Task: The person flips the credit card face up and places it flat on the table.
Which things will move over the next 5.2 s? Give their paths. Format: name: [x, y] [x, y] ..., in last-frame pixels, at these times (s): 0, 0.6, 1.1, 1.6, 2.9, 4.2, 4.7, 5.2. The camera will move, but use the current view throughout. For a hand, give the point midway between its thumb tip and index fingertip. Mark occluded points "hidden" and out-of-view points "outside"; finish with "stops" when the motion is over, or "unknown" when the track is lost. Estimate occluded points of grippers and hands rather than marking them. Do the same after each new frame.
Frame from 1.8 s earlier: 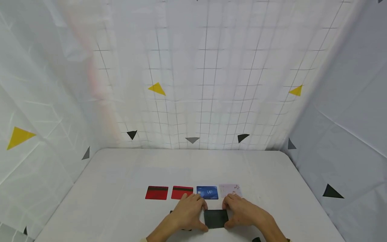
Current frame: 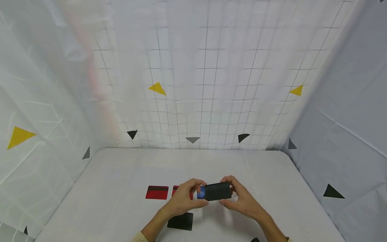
black VIP card: [218, 192] [218, 192] [220, 192] [219, 192] [218, 197] [216, 198] [216, 201] [214, 207]
left hand: [211, 193] [212, 195] [212, 193] [211, 191] [214, 196] [211, 198] [210, 201] [208, 209]
right hand: [225, 191] [223, 191] [224, 190] [222, 192] [217, 198] [222, 200] [223, 202] [222, 209]

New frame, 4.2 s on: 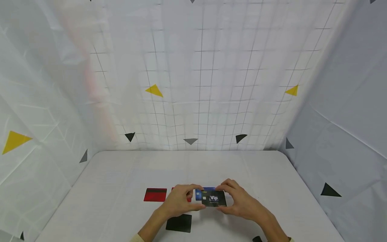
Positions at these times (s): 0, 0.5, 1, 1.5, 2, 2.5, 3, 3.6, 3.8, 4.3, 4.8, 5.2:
black VIP card: [214, 198] [213, 201] [212, 207] [211, 210] [211, 211] [211, 212] [211, 212] [212, 212] [205, 209] stops
left hand: [209, 198] [208, 202] [207, 210] [206, 211] [206, 213] [206, 213] [206, 213] [206, 213] [205, 210] [188, 209] [178, 217] [177, 219]
right hand: [220, 200] [221, 203] [220, 210] [220, 212] [220, 213] [220, 213] [221, 214] [219, 213] [215, 209] [200, 211] [194, 217] [195, 219]

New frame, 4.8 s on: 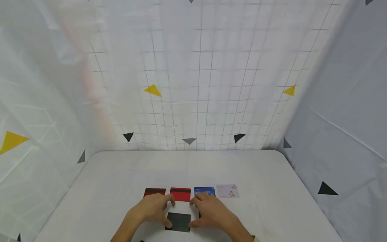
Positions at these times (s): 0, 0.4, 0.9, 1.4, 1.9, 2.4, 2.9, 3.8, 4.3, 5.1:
plain black chip card: [178, 222] [178, 222] [179, 221] [180, 221] [180, 221] [182, 219] [183, 212] [186, 205] [187, 203] [187, 200]
left hand: [177, 216] [176, 219] [177, 220] [177, 220] [177, 221] [179, 219] [180, 214] [181, 208] [184, 209] [186, 207]
right hand: [193, 217] [194, 219] [193, 221] [193, 222] [193, 222] [192, 222] [194, 215] [197, 206] [195, 204] [192, 199]

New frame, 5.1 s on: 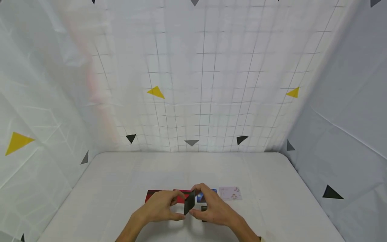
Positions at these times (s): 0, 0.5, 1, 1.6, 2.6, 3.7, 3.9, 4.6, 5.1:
plain black chip card: [190, 202] [190, 201] [191, 200] [194, 201] [192, 207] [189, 217] [189, 220] stops
left hand: [189, 209] [190, 209] [189, 207] [189, 204] [187, 208] [182, 220] stops
right hand: [195, 201] [193, 201] [194, 200] [193, 202] [194, 210] [194, 221] [194, 223] stops

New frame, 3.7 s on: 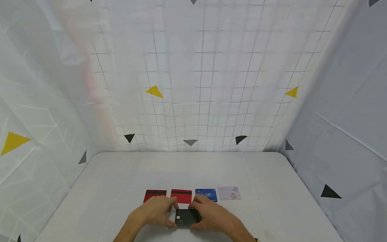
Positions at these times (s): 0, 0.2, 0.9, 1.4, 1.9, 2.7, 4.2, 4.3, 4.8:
plain black chip card: [187, 217] [187, 220] [187, 221] [187, 222] [187, 222] [189, 225] stops
left hand: [180, 220] [181, 221] [181, 222] [180, 223] [180, 221] [176, 195] [177, 196] [177, 196] [180, 201]
right hand: [193, 221] [193, 223] [193, 225] [193, 225] [192, 224] [192, 198] [193, 196] [193, 196] [195, 201]

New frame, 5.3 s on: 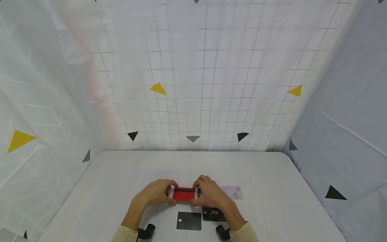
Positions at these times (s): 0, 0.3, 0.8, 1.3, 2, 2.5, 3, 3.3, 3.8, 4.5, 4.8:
red card with magnetic stripe: [184, 194] [187, 190] [192, 184] [196, 178] [195, 173] stops
left hand: [181, 196] [183, 191] [189, 184] [191, 179] [190, 177] [192, 180] [195, 183] [196, 184] [198, 185] [197, 183] [195, 181]
right hand: [195, 196] [198, 191] [203, 186] [206, 180] [205, 173] [205, 173] [204, 173] [202, 174] [199, 175] stops

